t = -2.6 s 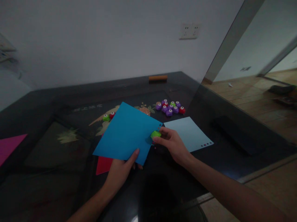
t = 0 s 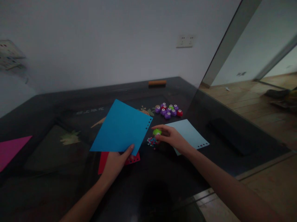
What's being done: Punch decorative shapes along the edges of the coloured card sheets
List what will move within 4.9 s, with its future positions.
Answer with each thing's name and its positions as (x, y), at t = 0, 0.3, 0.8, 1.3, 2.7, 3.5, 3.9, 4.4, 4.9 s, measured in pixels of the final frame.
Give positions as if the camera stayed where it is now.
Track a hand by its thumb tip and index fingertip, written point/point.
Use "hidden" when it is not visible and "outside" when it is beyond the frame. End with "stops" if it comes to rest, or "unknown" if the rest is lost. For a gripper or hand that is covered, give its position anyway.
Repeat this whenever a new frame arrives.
bright blue card sheet: (122, 128) (124, 125) (122, 124) (124, 125) (138, 129) (151, 139) (155, 139) (173, 129) (186, 131)
green craft punch: (157, 133) (158, 131) (163, 116) stops
left hand: (134, 145)/(131, 154) (134, 145)/(131, 149) (133, 143)/(130, 148) (132, 144)/(131, 150) (137, 149)/(136, 152) (138, 148)/(136, 146) (139, 148)/(132, 131) (160, 134)/(161, 133) (175, 136)/(173, 133)
right hand: (155, 137)/(152, 128) (156, 136)/(154, 127) (161, 119)/(161, 114) (161, 118)/(161, 115) (167, 124)/(162, 125) (166, 132)/(166, 126) (168, 131)/(167, 126) (181, 123)/(180, 119) (194, 123)/(193, 121)

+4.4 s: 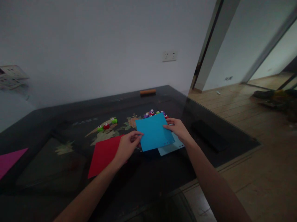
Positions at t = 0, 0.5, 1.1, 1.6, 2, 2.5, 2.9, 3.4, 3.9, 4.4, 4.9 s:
bright blue card sheet: (155, 131) (169, 133) (169, 137) stops
left hand: (142, 137)/(144, 136) (158, 138)/(156, 135) (159, 143)/(157, 138) (158, 143)/(158, 140) (158, 143)/(158, 140) (158, 143)/(158, 140) (158, 144)/(159, 141) (158, 144)/(159, 141) (146, 135)/(146, 134) (100, 140)/(101, 138) (110, 147)/(106, 139)
right hand: (163, 126)/(163, 123) (177, 126)/(177, 124) (178, 129)/(177, 127) (177, 129)/(177, 127) (177, 130)/(177, 127) (177, 129)/(177, 127) (177, 129)/(178, 128) (178, 130)/(178, 128) (178, 128)/(178, 128) (176, 125)/(176, 126) (166, 122)/(167, 123)

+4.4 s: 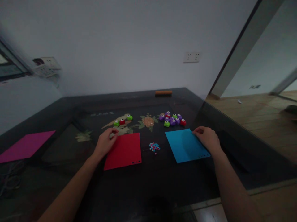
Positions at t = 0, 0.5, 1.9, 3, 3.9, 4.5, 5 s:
red card sheet: (124, 150) (124, 150) (123, 149) (123, 131) (147, 120) (155, 121) (154, 121)
left hand: (116, 135)/(117, 133) (124, 143)/(121, 134) (119, 137)/(122, 132) (113, 129)/(113, 124) (118, 135)/(119, 133) (126, 142)/(126, 134) (114, 131)/(113, 124)
right hand: (195, 132)/(194, 133) (185, 128)/(185, 128) (132, 140)/(132, 133) (133, 135)/(133, 134) (153, 129)/(153, 126) (158, 132)/(159, 128) (157, 133)/(157, 129)

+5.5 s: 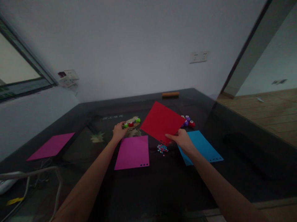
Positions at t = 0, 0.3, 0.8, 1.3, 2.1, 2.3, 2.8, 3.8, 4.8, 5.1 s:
green craft punch: (125, 125) (125, 126) (131, 129) (150, 137) (151, 140) (152, 140) (153, 142) stops
left hand: (128, 128)/(126, 123) (128, 128)/(127, 125) (135, 130)/(133, 126) (148, 134)/(151, 135) (153, 142)/(153, 138) (154, 143)/(153, 138) (156, 144)/(155, 142) stops
right hand: (165, 135)/(165, 130) (165, 134)/(166, 130) (165, 134)/(165, 130) (166, 132)/(167, 129) (163, 134)/(164, 129) (163, 134)/(164, 131) (161, 136)/(162, 133) (160, 139)/(160, 136) stops

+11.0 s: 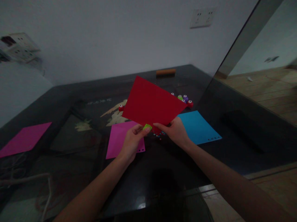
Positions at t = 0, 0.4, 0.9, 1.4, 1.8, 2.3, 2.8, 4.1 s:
red card sheet: (152, 104) (153, 104) (153, 103) (158, 105) (163, 108) (164, 108) (165, 107) (173, 100)
green craft punch: (147, 128) (147, 128) (148, 128) (151, 129) (155, 129) (156, 129) (157, 132) (155, 134)
left hand: (150, 128)/(151, 123) (151, 128)/(151, 123) (151, 128)/(152, 125) (154, 129)/(156, 125) (159, 128)/(159, 125) (161, 130)/(160, 127) (161, 136)/(160, 128) (153, 137)/(159, 127)
right hand: (154, 123)/(155, 122) (154, 123)/(155, 123) (154, 123)/(155, 120) (160, 122)/(159, 114) (165, 123)/(164, 113) (165, 123)/(165, 115) (165, 122)/(165, 116) (171, 117)/(174, 108)

